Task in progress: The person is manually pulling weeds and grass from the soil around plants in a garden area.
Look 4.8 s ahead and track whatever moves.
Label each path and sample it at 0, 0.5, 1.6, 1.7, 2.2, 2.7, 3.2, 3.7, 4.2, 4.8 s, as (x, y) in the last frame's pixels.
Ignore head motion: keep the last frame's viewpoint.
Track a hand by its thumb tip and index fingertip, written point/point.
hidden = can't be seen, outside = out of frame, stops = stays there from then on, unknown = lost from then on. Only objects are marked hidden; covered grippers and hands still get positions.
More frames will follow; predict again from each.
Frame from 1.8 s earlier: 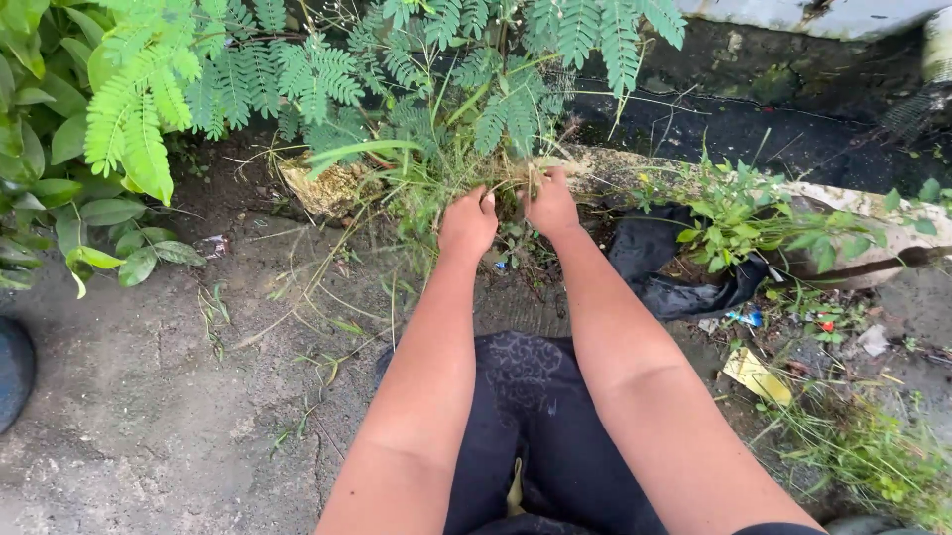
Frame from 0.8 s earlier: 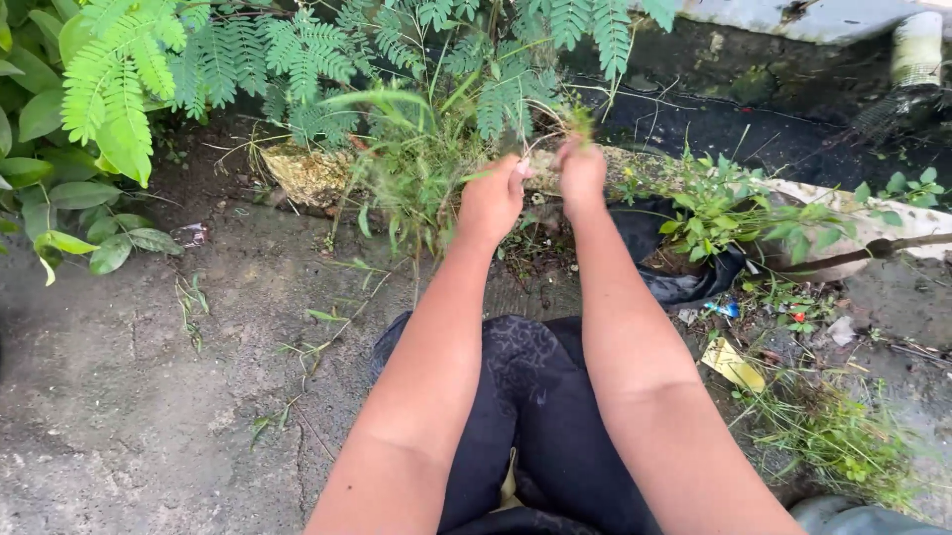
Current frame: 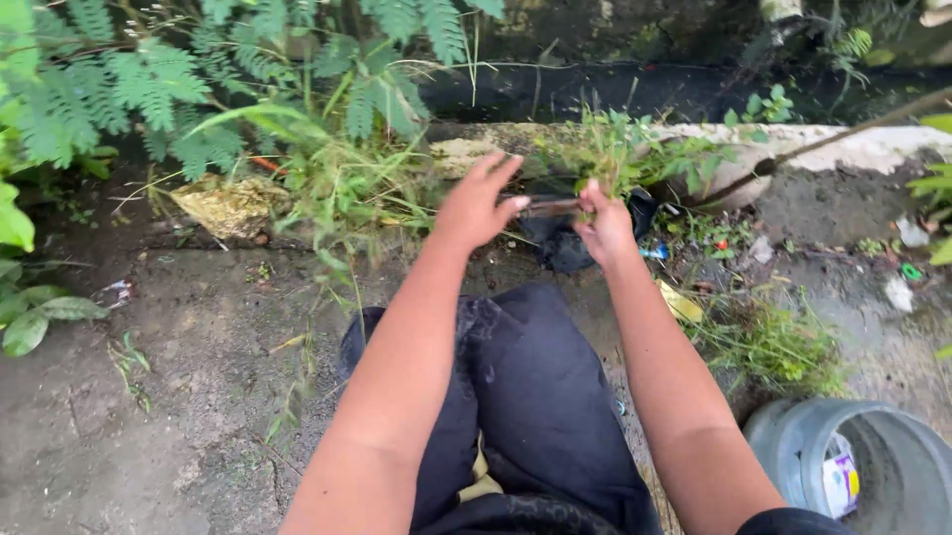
long trailing grass bunch: (580, 190) (792, 332) (621, 318) (623, 321) (669, 344) hidden hidden hidden hidden hidden
tuft of green grass and dry stalks: hidden hidden hidden hidden hidden (358, 189) (359, 179) (351, 172) (371, 162) (377, 162)
left hand: (517, 201)/(517, 160) (484, 204)/(470, 169) (490, 203)/(486, 171) (491, 203)/(489, 171) (493, 205)/(492, 175) (457, 206)/(455, 192) (371, 204)/(363, 193) (342, 219)/(355, 194) (351, 220)/(361, 194) (362, 214)/(369, 192)
right hand: (586, 184)/(577, 199) (918, 351)/(928, 356) (597, 359)/(602, 333) (601, 359)/(605, 335) (689, 332)/(689, 332) (583, 174)/(584, 171) (381, 208)/(374, 213) (376, 195)/(371, 176) (396, 203)/(395, 189) (391, 212)/(405, 223)

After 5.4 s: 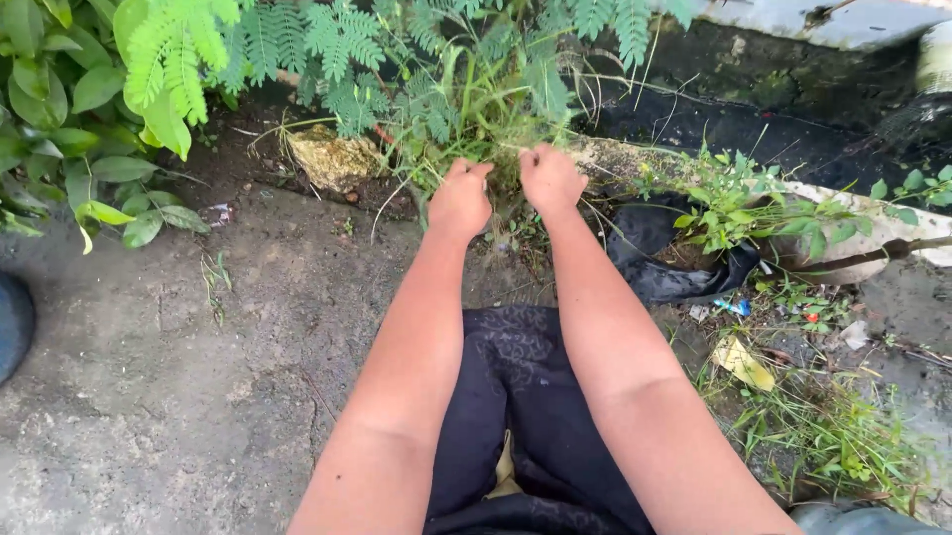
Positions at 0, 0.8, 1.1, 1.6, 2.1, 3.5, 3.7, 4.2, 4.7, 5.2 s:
tuft of green grass and dry stalks: (509, 149) (490, 150) (496, 162) (481, 161) (488, 157) (682, 207) (715, 249) (850, 422) hidden hidden
left hand: (478, 196)/(493, 174) (478, 198)/(477, 172) (471, 196)/(474, 172) (478, 206)/(476, 186) (475, 202)/(476, 183) (616, 230)/(622, 194) (667, 258)/(682, 228) (682, 272)/(699, 246) (631, 247)/(642, 224) (502, 203)/(498, 181)
right hand: (523, 158)/(523, 172) (482, 192)/(482, 185) (506, 202)/(508, 199) (481, 186)/(490, 198) (477, 187)/(490, 199) (682, 216)/(671, 230) (703, 262)/(695, 273) (854, 431)/(858, 439) (787, 342)/(788, 335) (531, 191)/(530, 194)

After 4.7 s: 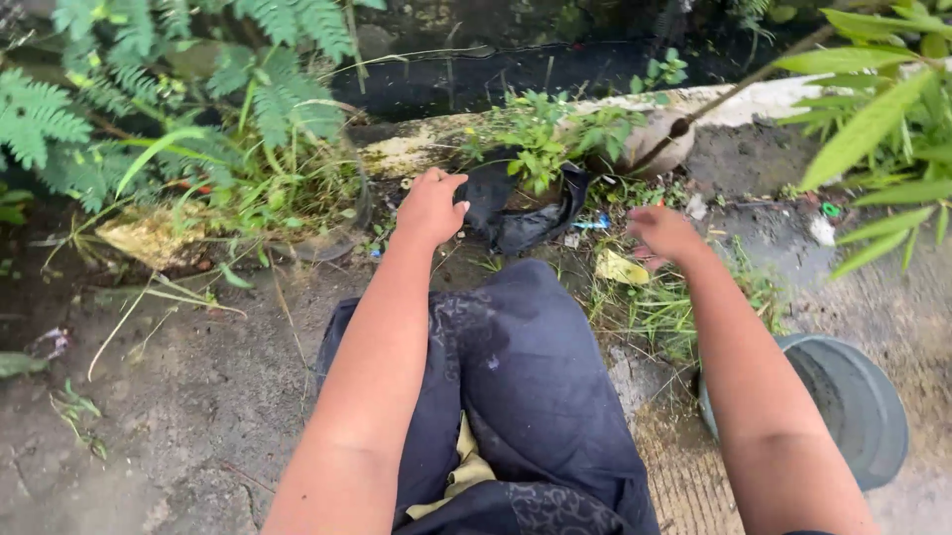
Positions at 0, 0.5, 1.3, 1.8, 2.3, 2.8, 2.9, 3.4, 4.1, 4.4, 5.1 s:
handful of weeds with long blades: hidden (283, 173) (274, 153) (305, 170) (308, 168) (287, 190) (274, 190) (259, 171) (300, 186) (296, 189) (292, 149)
left hand: (461, 202)/(465, 178) (326, 207)/(317, 187) (319, 193)/(317, 171) (329, 208)/(324, 185) (330, 218)/(324, 195) (296, 232)/(296, 214) (291, 234)/(290, 212) (259, 216)/(258, 213) (284, 225)/(285, 227) (287, 233)/(285, 234) (307, 197)/(291, 168)
right hand: (627, 232)/(630, 226) (355, 185)/(359, 188) (324, 167)/(310, 149) (354, 201)/(359, 204) (345, 179)/(351, 191) (310, 191)/(316, 198) (303, 199)/(307, 206) (302, 209)/(294, 204) (332, 208)/(347, 214) (310, 203)/(321, 209) (299, 159)/(323, 176)

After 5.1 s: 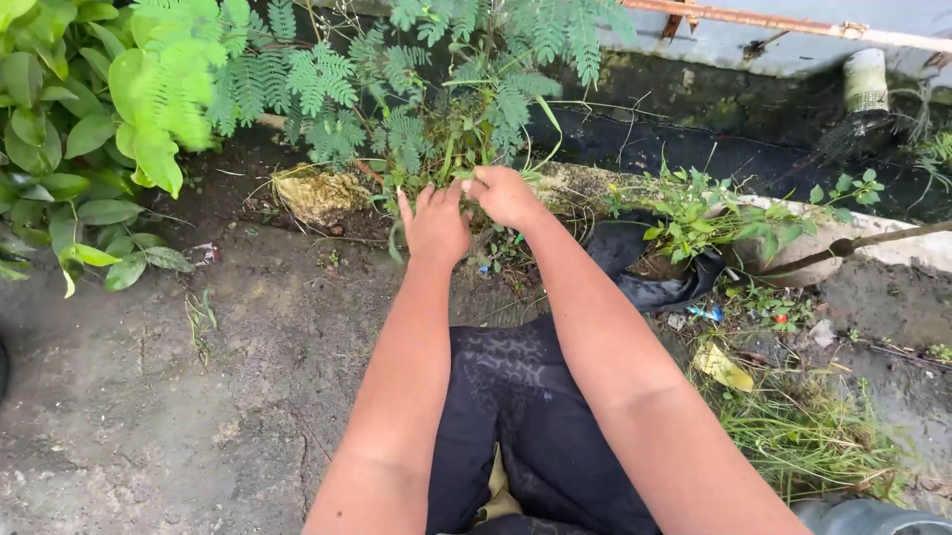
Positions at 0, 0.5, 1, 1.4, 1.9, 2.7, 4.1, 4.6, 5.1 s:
handful of weeds with long blades: (473, 171) (476, 172) (491, 172) (501, 175) (462, 206) (493, 184) (469, 150) (465, 179) (442, 202)
left hand: (465, 214)/(460, 185) (449, 176)/(455, 188) (491, 216)/(477, 183) (433, 225)/(421, 213) (430, 239)/(417, 255) (424, 215)/(417, 220) (426, 205)/(413, 201) (415, 201)/(408, 202) (413, 201)/(409, 197)
right hand: (468, 179)/(481, 199) (467, 155)/(462, 172) (494, 141)/(485, 152) (469, 199)/(474, 186) (433, 241)/(430, 238) (453, 189)/(457, 181) (458, 157)/(475, 156) (435, 182)/(444, 166) (429, 220)/(426, 202)

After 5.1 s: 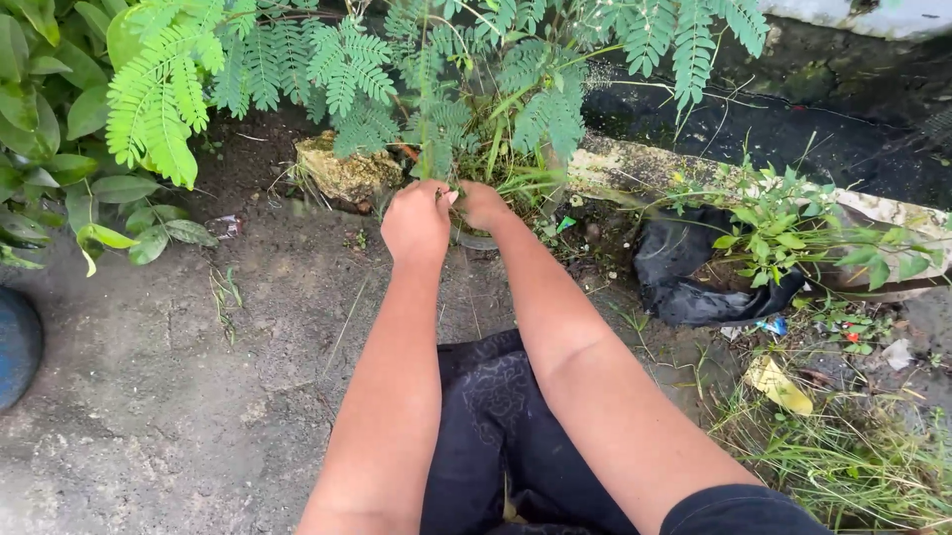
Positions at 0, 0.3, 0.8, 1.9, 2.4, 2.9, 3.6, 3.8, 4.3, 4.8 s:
handful of weeds with long blades: (476, 186) (482, 174) (573, 158) (942, 481) (870, 472) hidden hidden hidden hidden hidden
small wisp of thin grass stems: hidden hidden hidden hidden hidden hidden (503, 212) (485, 227) (503, 202) (502, 186)
left hand: (447, 200)/(443, 194) (452, 205)/(451, 206) (486, 200)/(482, 172) (726, 284)/(724, 225) (733, 276)/(729, 223) (644, 214)/(637, 184) (456, 239)/(454, 210) (457, 234)/(461, 226) (473, 248)/(476, 230) (459, 224)/(469, 216)
right hand: (460, 208)/(458, 185) (475, 197)/(475, 185) (546, 167)/(553, 144) (927, 469)/outside (922, 448)/(919, 440) (709, 198)/(690, 200) (487, 217)/(489, 225) (464, 215)/(454, 210) (484, 228)/(496, 215) (478, 199)/(488, 221)

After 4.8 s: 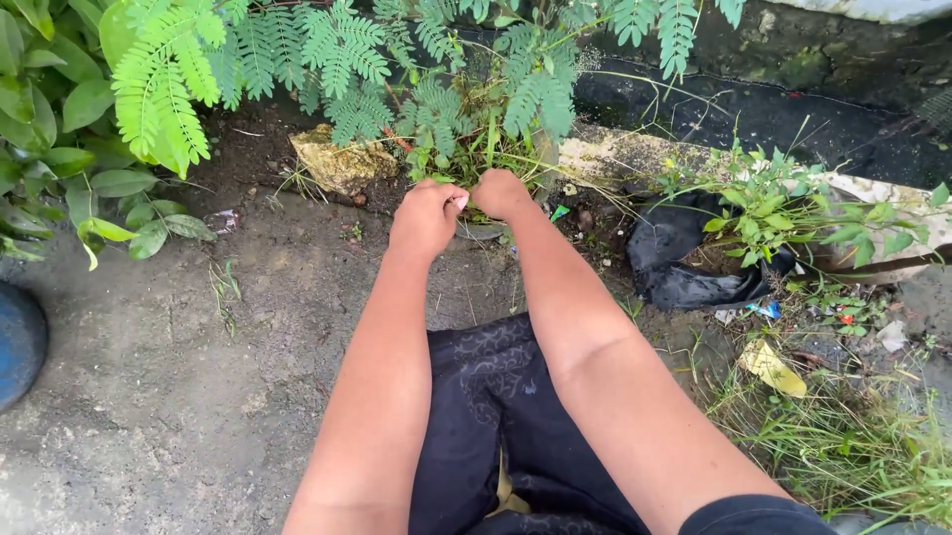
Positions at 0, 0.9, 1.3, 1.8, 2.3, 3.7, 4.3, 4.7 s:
small wisp of thin grass stems: (498, 171) (521, 141) (525, 151) (510, 171) (511, 157) (514, 178) (521, 167) (589, 133)
left hand: (454, 207)/(465, 199) (445, 195)/(445, 185) (469, 183)/(473, 169) (461, 181)/(468, 166) (457, 172)/(463, 160) (452, 171)/(458, 159) (454, 169)/(463, 156) (524, 159)/(521, 131)
right hand: (475, 185)/(485, 206) (504, 153)/(503, 170) (504, 172)/(517, 160) (500, 184)/(504, 198) (489, 191)/(488, 158) (507, 183)/(521, 199) (508, 181)/(517, 196) (559, 137)/(576, 157)

